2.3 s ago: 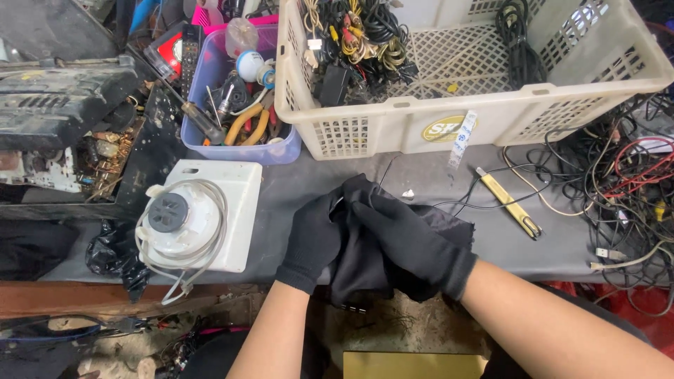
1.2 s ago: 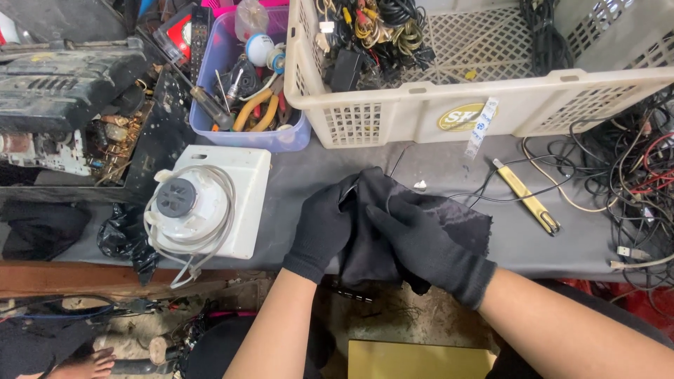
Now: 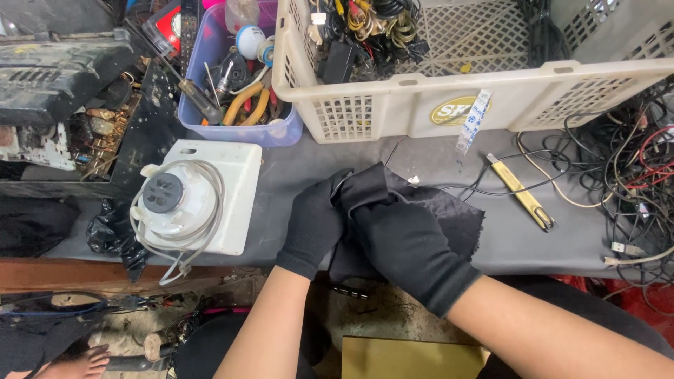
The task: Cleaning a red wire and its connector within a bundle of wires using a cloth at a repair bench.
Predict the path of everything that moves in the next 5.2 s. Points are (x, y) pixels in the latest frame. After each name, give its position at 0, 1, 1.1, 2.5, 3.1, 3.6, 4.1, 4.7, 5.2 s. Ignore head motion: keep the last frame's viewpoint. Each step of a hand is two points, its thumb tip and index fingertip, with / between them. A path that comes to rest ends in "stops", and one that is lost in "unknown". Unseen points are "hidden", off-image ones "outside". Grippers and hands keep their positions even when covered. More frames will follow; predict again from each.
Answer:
black cloth: (369, 219) (370, 219) (366, 220) (368, 224) (368, 226) (377, 222) (375, 199) (369, 207) (368, 209)
black power adapter with cord: (338, 189) (337, 187) (338, 189) (338, 192) (342, 190) (342, 187) (330, 174) (330, 176) (324, 175)
left hand: (356, 188)/(350, 183) (352, 183)/(349, 178) (354, 184)/(352, 177) (351, 191)/(348, 170) (363, 199)/(352, 172) (359, 183)/(347, 165) (349, 175)/(336, 142) (352, 180)/(338, 148) (349, 181)/(333, 151)
right hand: (351, 223)/(367, 215) (350, 209)/(362, 206) (356, 211)/(365, 207) (358, 206)/(368, 202) (354, 205)/(369, 208) (377, 146)/(376, 155) (396, 121)/(386, 124) (377, 131)/(354, 137) (374, 126)/(369, 125)

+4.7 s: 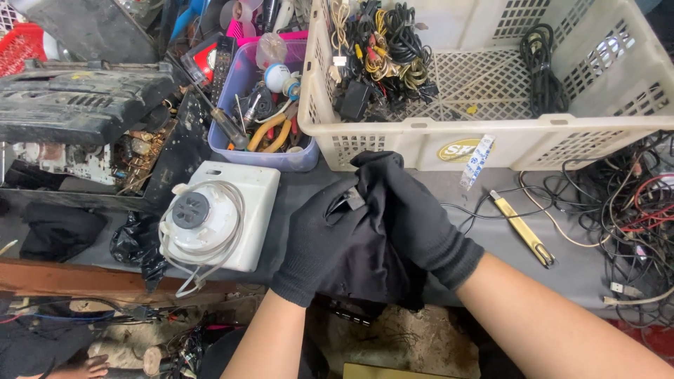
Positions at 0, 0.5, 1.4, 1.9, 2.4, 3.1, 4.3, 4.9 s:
black cloth: (379, 234) (378, 235) (373, 245) (371, 250) (377, 250) (386, 256) (374, 250) (372, 246)
black power adapter with cord: (344, 203) (339, 202) (354, 230) (352, 232) (353, 227) (357, 222) stops
left hand: (364, 208)/(353, 178) (361, 209)/(348, 180) (360, 227)/(359, 207) (356, 234)/(355, 217) (363, 226)/(358, 216) (373, 228)/(364, 201) (371, 221)/(366, 205) (374, 215)/(368, 202)
right hand: (389, 165)/(367, 168) (388, 162)/(382, 160) (377, 248)/(367, 233) (367, 250)/(359, 230) (375, 241)/(366, 219) (367, 221)/(370, 222) (379, 228)/(373, 214) (387, 239)/(382, 230)

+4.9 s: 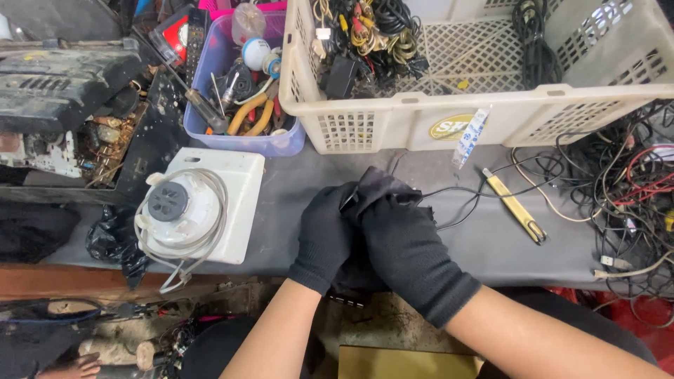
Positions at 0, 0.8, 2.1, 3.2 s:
black cloth: (363, 232) (365, 237) (374, 234) (387, 236)
left hand: (365, 199)/(358, 185) (367, 193)/(356, 190) (344, 183)/(345, 178) (353, 206)/(354, 179)
right hand: (379, 223)/(374, 214) (373, 228)/(358, 205) (378, 173)/(373, 157) (376, 173)/(377, 169)

